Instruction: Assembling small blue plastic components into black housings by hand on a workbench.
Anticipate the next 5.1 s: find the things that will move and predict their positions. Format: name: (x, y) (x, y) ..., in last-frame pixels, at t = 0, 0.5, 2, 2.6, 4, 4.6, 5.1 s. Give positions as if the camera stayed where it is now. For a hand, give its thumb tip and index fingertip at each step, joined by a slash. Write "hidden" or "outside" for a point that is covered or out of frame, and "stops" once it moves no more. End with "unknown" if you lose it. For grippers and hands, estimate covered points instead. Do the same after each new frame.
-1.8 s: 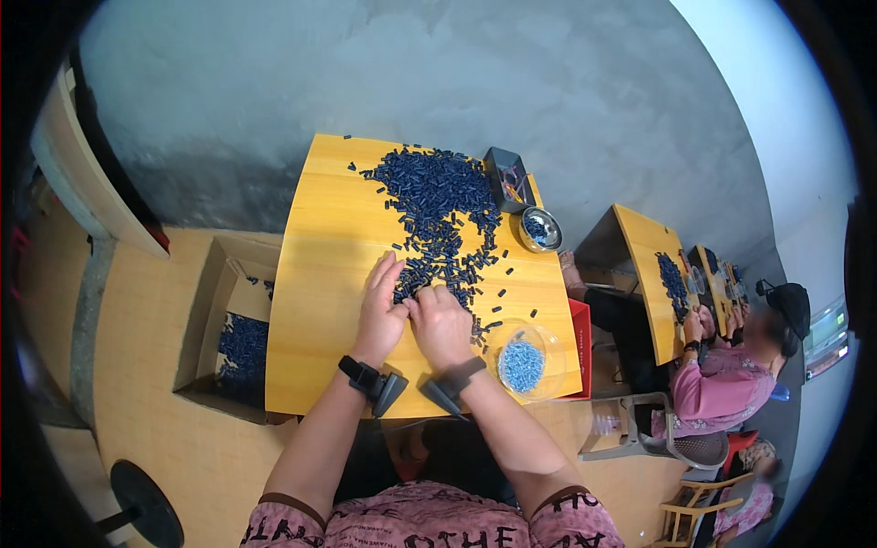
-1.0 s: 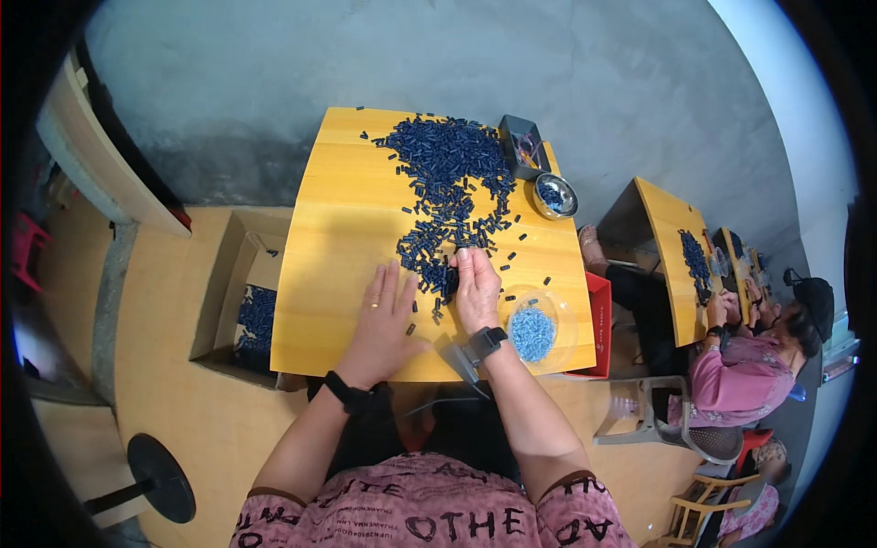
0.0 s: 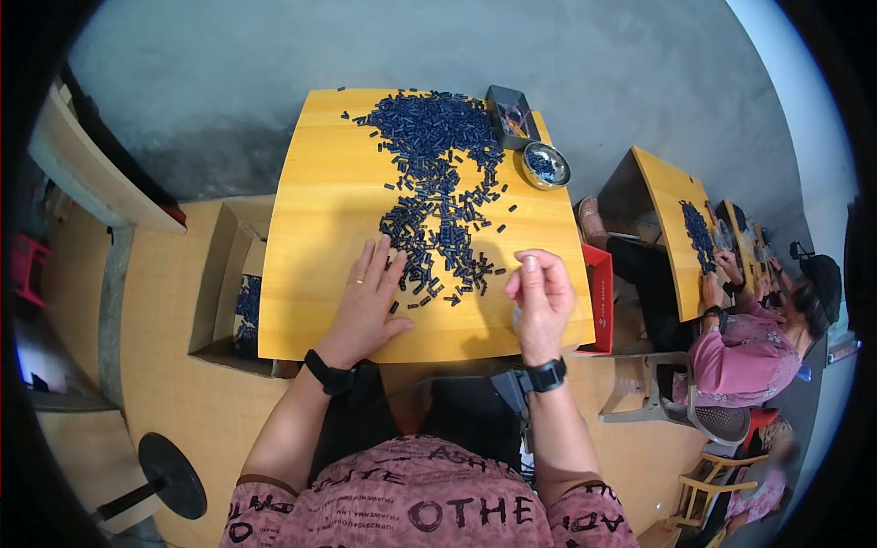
black plastic housing: hidden hidden hidden hidden hidden (456, 358) (458, 377)
left hand: (411, 322)/(406, 256) (459, 307)/(454, 248) (401, 301)/(397, 280) (382, 307)/(377, 292) (377, 305)/(377, 298) (448, 362)/(458, 346) (441, 372)/(451, 370)
right hand: (529, 260)/(520, 257) (523, 267)/(513, 265) (535, 325)/(536, 317) (542, 315)/(546, 312) (545, 314)/(547, 307) (485, 375)/(485, 360) (470, 395)/(477, 384)

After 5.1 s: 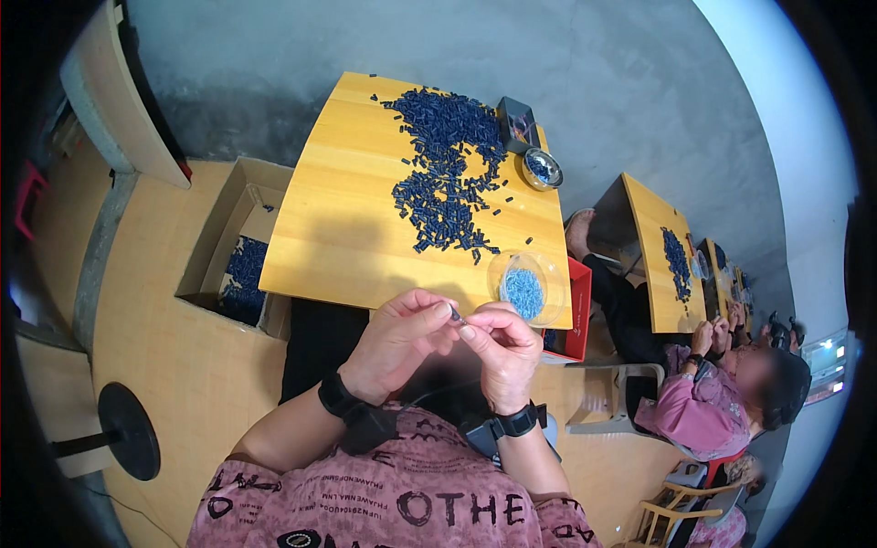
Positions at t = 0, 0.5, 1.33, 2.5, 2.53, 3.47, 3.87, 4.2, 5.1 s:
black plastic housing: (454, 314) (454, 320) (436, 324) (382, 282) (382, 282) (458, 315) (467, 331) (463, 330) (454, 329)
left hand: (439, 307)/(448, 306) (439, 313)/(442, 312) (425, 315)/(427, 316) (369, 276)/(378, 273) (370, 275)/(379, 273) (440, 308)/(451, 303) (451, 324)/(461, 315) unknown
right hand: (463, 333)/(471, 321) (459, 332)/(468, 325) (443, 335)/(443, 325) (419, 255)/(418, 246) (418, 255)/(417, 246) (461, 346)/(472, 336) (469, 354)/(481, 345) (469, 355)/(478, 346) (458, 336)/(466, 333)

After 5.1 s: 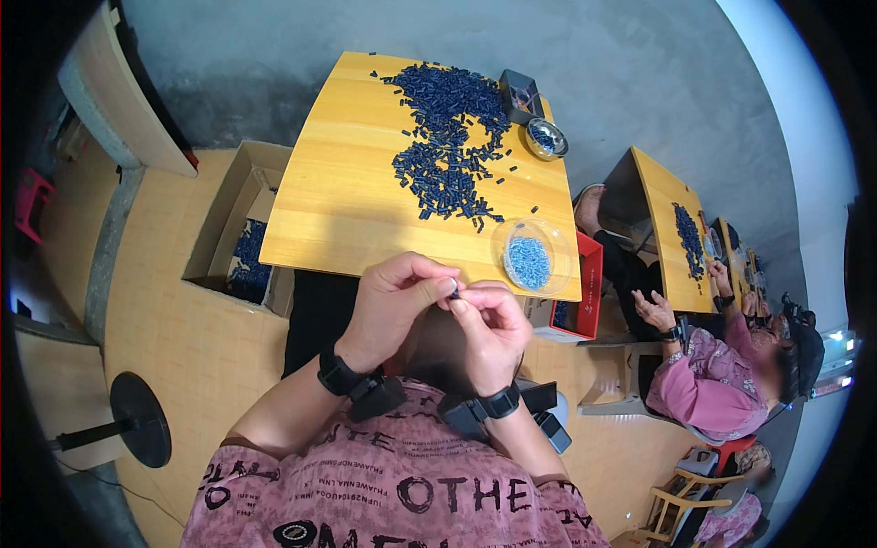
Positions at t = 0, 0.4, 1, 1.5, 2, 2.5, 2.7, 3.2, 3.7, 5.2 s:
black plastic housing: hidden hidden hidden hidden hidden hidden (428, 219) (430, 232) hidden (450, 260)
left hand: (447, 286)/(451, 276) (419, 251)/(420, 241) (421, 259)/(422, 243) (422, 262)/(429, 246) (422, 262)/(431, 251) (337, 231)/(334, 223) (252, 221)/(249, 215) (353, 223)/(353, 212) (429, 255)/(434, 252) (445, 266)/(449, 258)
right hand: (458, 301)/(466, 297) (425, 262)/(432, 260) (428, 259)/(433, 256) (425, 263)/(434, 261) (430, 264)/(439, 260) (437, 239)/(437, 231) (432, 231)/(432, 216) (427, 238)/(429, 223) (438, 262)/(442, 249) (530, 258)/(535, 253)

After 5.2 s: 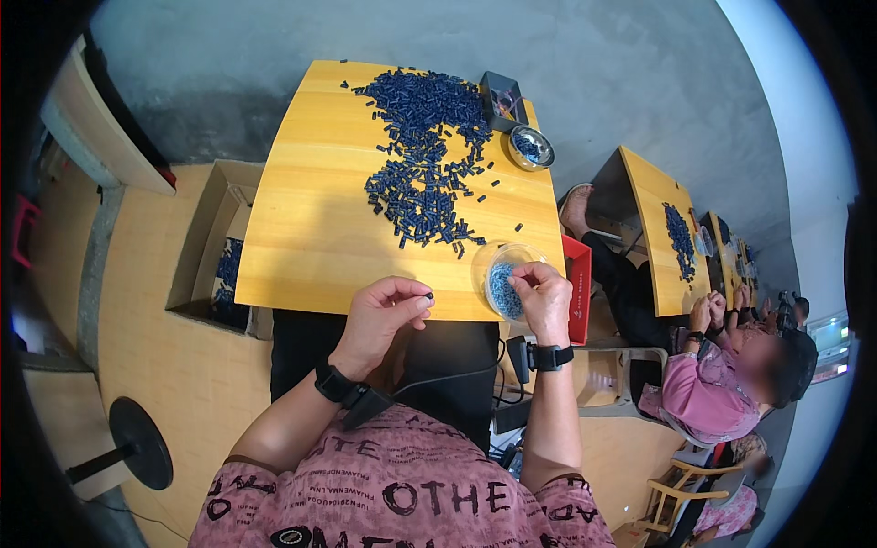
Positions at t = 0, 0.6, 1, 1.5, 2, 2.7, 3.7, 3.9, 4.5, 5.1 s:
black plastic housing: (429, 295) (436, 301) (437, 306) (438, 314) (438, 318) (428, 327) (412, 313) (399, 308) (361, 273) (366, 276)
left hand: (424, 301)/(427, 292) (428, 305)/(435, 295) (427, 308)/(439, 297) (425, 314)/(431, 306) (426, 318)/(429, 313) (416, 320)/(421, 321) (403, 312)/(408, 303) (392, 308)/(395, 301) (351, 270)/(355, 266) (357, 273)/(360, 267)
right hand: (515, 280)/(519, 274) (509, 288)/(510, 280) (464, 311)/(457, 296) (453, 326)/(457, 309) (447, 325)/(450, 310) (435, 335)/(441, 324) (422, 324)/(422, 313) (408, 318)/(409, 308) (424, 246)/(424, 237) (436, 259)/(434, 248)

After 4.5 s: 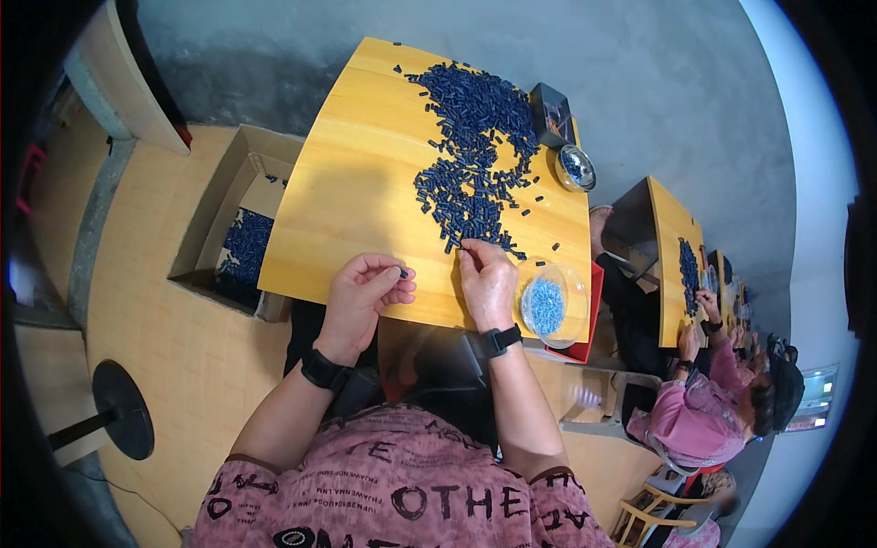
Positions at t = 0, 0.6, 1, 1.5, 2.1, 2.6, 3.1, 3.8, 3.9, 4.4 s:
black plastic housing: (403, 273) (407, 276) (409, 277) (414, 283) (465, 321) (474, 343) (472, 355) (457, 317) (455, 312) (448, 292)
black plastic housing: hidden (468, 254) (464, 262) (461, 281) (473, 334) (475, 351) hidden hidden hidden hidden
left hand: (393, 268)/(396, 264) (398, 272)/(401, 266) (399, 273)/(403, 266) (404, 277)/(409, 271) (452, 317)/(460, 307) (462, 334)/(468, 326) (464, 344)/(468, 338) (432, 289)/(436, 284) (429, 285)/(431, 279) (439, 286)/(443, 284)
right hand: (465, 252)/(466, 242) (475, 266)/(475, 255) (475, 273)/(473, 262) (467, 287)/(469, 281) (475, 346)/(480, 333) (476, 362)/(486, 355) (473, 363)/(496, 372) (438, 302)/(449, 302) (434, 298)/(445, 297) (452, 303)/(462, 303)

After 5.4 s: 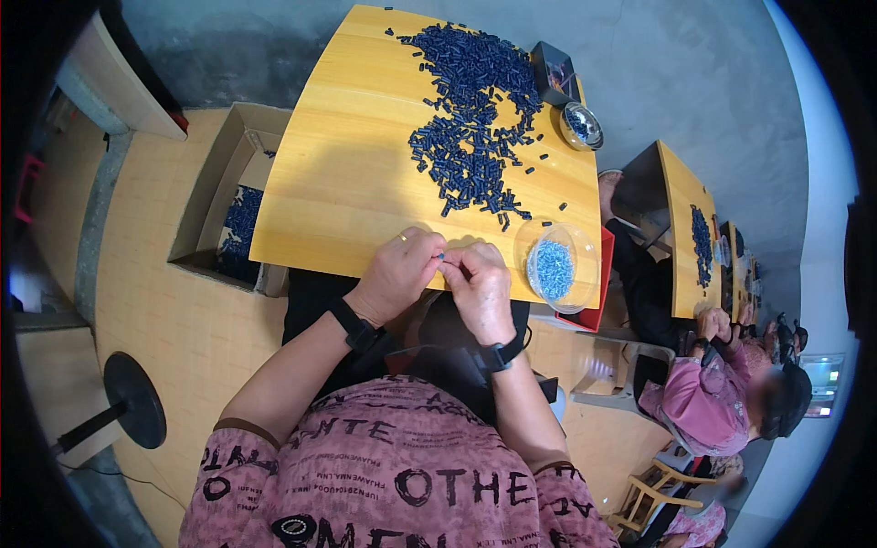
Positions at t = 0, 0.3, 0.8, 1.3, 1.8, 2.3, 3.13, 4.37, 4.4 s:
black plastic housing: hidden hidden hidden hidden (444, 212) (444, 212) (444, 212) (461, 265) (462, 266)
left hand: (436, 257)/(439, 244) (442, 261)/(444, 249) (445, 264)/(447, 253) (442, 264)/(447, 256) (440, 260)/(444, 255) (265, 208)/(263, 194) (442, 218)/(440, 207) (454, 272)/(468, 259) (455, 272)/(469, 260)
right hand: (446, 264)/(452, 262) (445, 257)/(451, 259) (443, 259)/(451, 261) (442, 260)/(453, 263) (446, 256)/(451, 259) (456, 253)/(455, 245) (471, 213)/(471, 201) (569, 262)/(573, 256) (569, 262)/(573, 256)

